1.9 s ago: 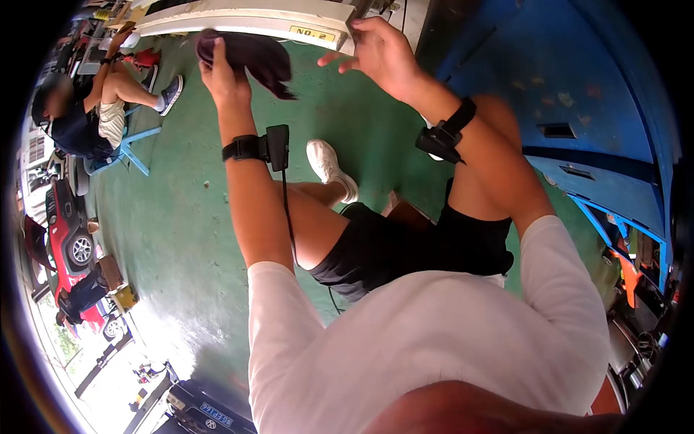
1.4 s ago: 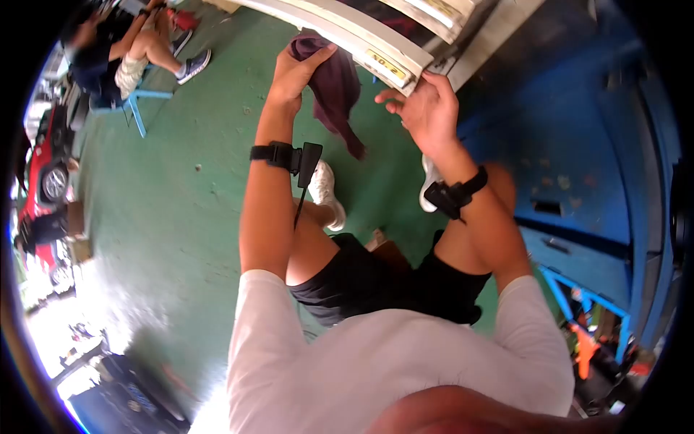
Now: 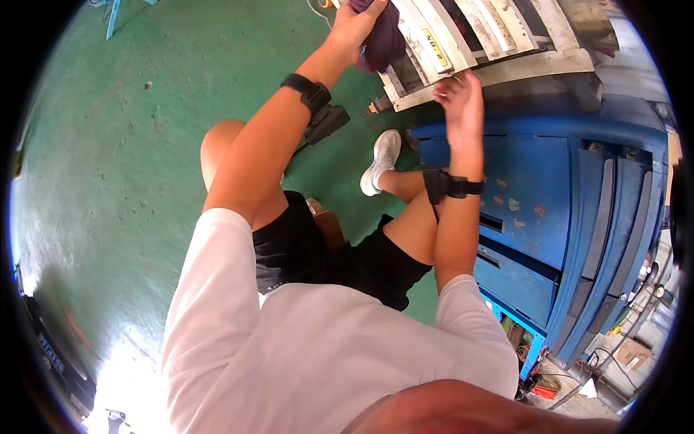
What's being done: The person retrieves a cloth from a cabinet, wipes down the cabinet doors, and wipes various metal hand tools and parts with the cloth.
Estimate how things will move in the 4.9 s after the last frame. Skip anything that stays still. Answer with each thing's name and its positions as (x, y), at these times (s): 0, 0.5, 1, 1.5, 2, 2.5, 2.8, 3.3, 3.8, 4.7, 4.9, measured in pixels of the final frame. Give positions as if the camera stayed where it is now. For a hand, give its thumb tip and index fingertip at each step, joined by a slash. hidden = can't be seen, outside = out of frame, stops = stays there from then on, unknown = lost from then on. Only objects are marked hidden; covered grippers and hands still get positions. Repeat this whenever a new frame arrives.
maroon cloth: (382, 39) (408, 71) (394, 45) (404, 88) (429, 132) (398, 29) outside (402, 44) (493, 173) (615, 199) (609, 183)
left hand: outside (420, 50)/(401, 37) (395, 16)/(379, 0) (423, 56)/(401, 37) (452, 122)/(437, 101) outside outside (398, 18)/(410, 16) (514, 159)/(521, 110) (475, 106)/(489, 101) (489, 82)/(490, 78)
right hand: (469, 71)/(447, 70) (461, 74)/(465, 72) (452, 75)/(457, 71) (453, 78)/(456, 71) (499, 98)/(469, 99) (491, 97)/(470, 97) (463, 90)/(461, 80) (451, 89)/(448, 77) (508, 164)/(464, 136) (604, 213)/(625, 199) (605, 206)/(623, 189)

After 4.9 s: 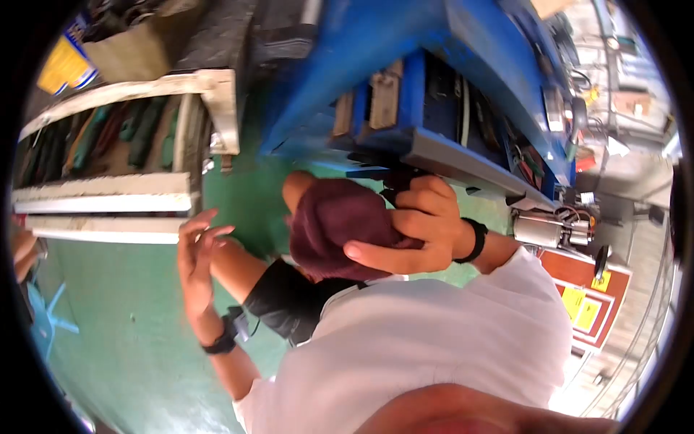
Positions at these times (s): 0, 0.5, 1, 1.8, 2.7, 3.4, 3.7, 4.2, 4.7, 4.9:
maroon cloth: (342, 226) (425, 185) (436, 140) (452, 147) (567, 175) (404, 256) (592, 208) (477, 160) (521, 213) (518, 203)
left hand: (208, 238)/(207, 221) (177, 271)/(186, 270) (188, 375)/(189, 373) (184, 258)/(183, 231) (450, 187)/(435, 97) (290, 194)/(288, 151) (519, 192)/(519, 161) (301, 352)/(315, 310) unknown
right hand: (367, 230)/(347, 249) (463, 206)/(464, 134) (458, 151)/(468, 103) (501, 185)/(484, 124) (560, 227)/(572, 186) (557, 336)/(656, 277) (626, 237)/(645, 181) (469, 213)/(472, 139) (515, 242)/(520, 205) (509, 231)/(519, 187)

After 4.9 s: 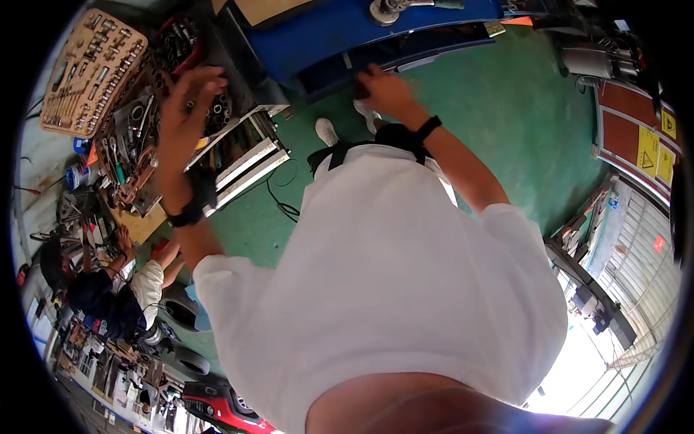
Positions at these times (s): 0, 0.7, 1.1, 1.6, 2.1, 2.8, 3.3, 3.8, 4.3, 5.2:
maroon cloth: (363, 85) (452, 56) (451, 53) (475, 40) (483, 60) (481, 60) (402, 50) (319, 39) (315, 43) (298, 52)
left hand: (215, 85)/(221, 72) (338, 105)/(333, 73) (341, 102)/(321, 82) (345, 104)/(323, 86) (344, 97)/(326, 82) (338, 100)/(327, 83) (399, 68)/(385, 32) (327, 55)/(312, 26) (311, 53)/(285, 33) (316, 52)/(307, 36)
right hand: (366, 98)/(359, 79) (453, 63)/(454, 51) (449, 57)/(449, 49) (470, 48)/(475, 43) (481, 60)/(484, 52) (484, 50)/(486, 45) (418, 66)/(398, 35) (429, 10)/outside (422, 8)/(422, 2) (440, 10)/(444, 2)

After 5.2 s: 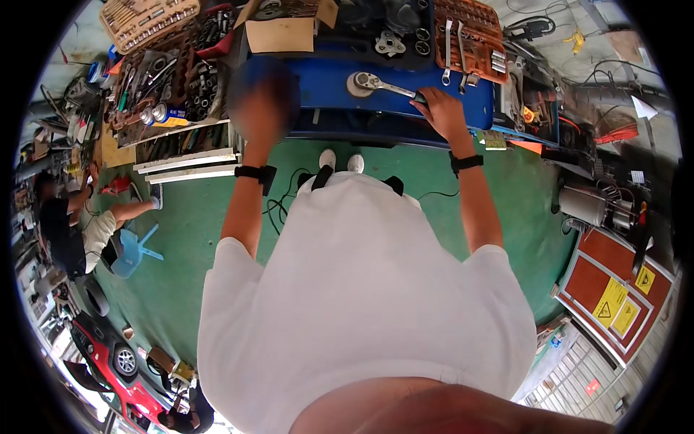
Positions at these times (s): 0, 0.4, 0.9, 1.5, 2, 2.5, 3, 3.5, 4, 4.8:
maroon cloth: (271, 92) (325, 94) (337, 91) (339, 94) (338, 91) (329, 93) (322, 93) (310, 93) (339, 101) (342, 119)
green-handled ratchet wrench with round socket: (395, 89) (390, 97) (387, 104) (389, 104) (402, 87) (398, 90) (398, 89) (403, 91) (397, 90) (396, 89)
left hand: (286, 99)/(285, 82) (326, 110)/(327, 77) (351, 100)/(355, 67) (355, 106)/(360, 73) (354, 107)/(359, 74) (328, 106)/(335, 72) (326, 107)/(319, 73) (313, 93)/(292, 73) (340, 110)/(322, 86) (344, 118)/(324, 109)
right hand: (415, 102)/(424, 95) (405, 116)/(414, 108) (396, 128)/(401, 118) (399, 125)/(406, 110) (411, 96)/(416, 86) (406, 97)/(413, 88) (415, 96)/(419, 87) (416, 104)/(420, 90) stops

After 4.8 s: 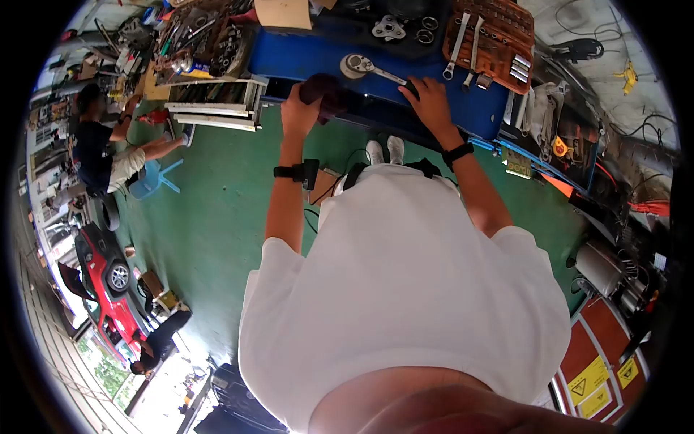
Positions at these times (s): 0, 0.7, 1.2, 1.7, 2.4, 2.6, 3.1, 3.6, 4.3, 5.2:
maroon cloth: (322, 94) (325, 112) (390, 139) (471, 154) (531, 116) (531, 110) (530, 46) (530, 82) (530, 98) (529, 95)
left hand: (322, 94)/(307, 83) (331, 122)/(316, 125) (399, 144)/(379, 144) (466, 157)/(461, 142) (472, 132)/(461, 111) (474, 135)/(460, 111) (467, 134)/(456, 116) (468, 134)/(457, 117) (465, 130)/(459, 114) (497, 122)/(491, 115)
right hand: (402, 91)/(412, 82) (401, 90)/(412, 73) (440, 158)/(428, 142) (479, 179)/(470, 154) (531, 120)/(531, 99) (529, 108)/(534, 88) (522, 48)/(536, 38) (521, 88)/(534, 74) (521, 100)/(534, 89) (516, 95)/(534, 89)

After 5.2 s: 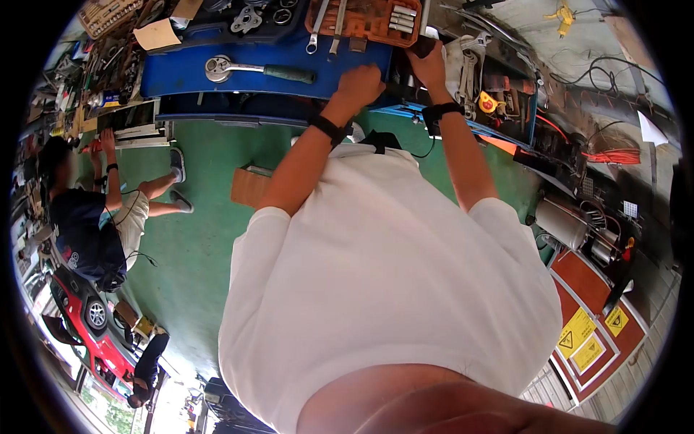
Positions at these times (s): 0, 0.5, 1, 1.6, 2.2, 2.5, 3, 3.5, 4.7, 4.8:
maroon cloth: (423, 48) (417, 66) (414, 63) (418, 71) (388, 82) (389, 78) (386, 80) (341, 73) (339, 98) (336, 111)
left hand: (380, 84)/(373, 78) (369, 98)/(367, 89) (371, 93)/(368, 82) (367, 96)/(368, 85) (372, 93)/(367, 82) (369, 99)/(365, 88) (367, 99)/(369, 92) (344, 102)/(344, 47) (347, 110)/(339, 85) (346, 125)/(336, 100)
right hand: (404, 50)/(430, 40) (402, 69)/(430, 59) (400, 65)/(428, 57) (402, 71)/(431, 59) (377, 79)/(401, 63) (378, 75)/(401, 59) (373, 74)/(394, 58) (339, 65)/(353, 49) (363, 107)/(364, 93) (362, 112)/(361, 97)

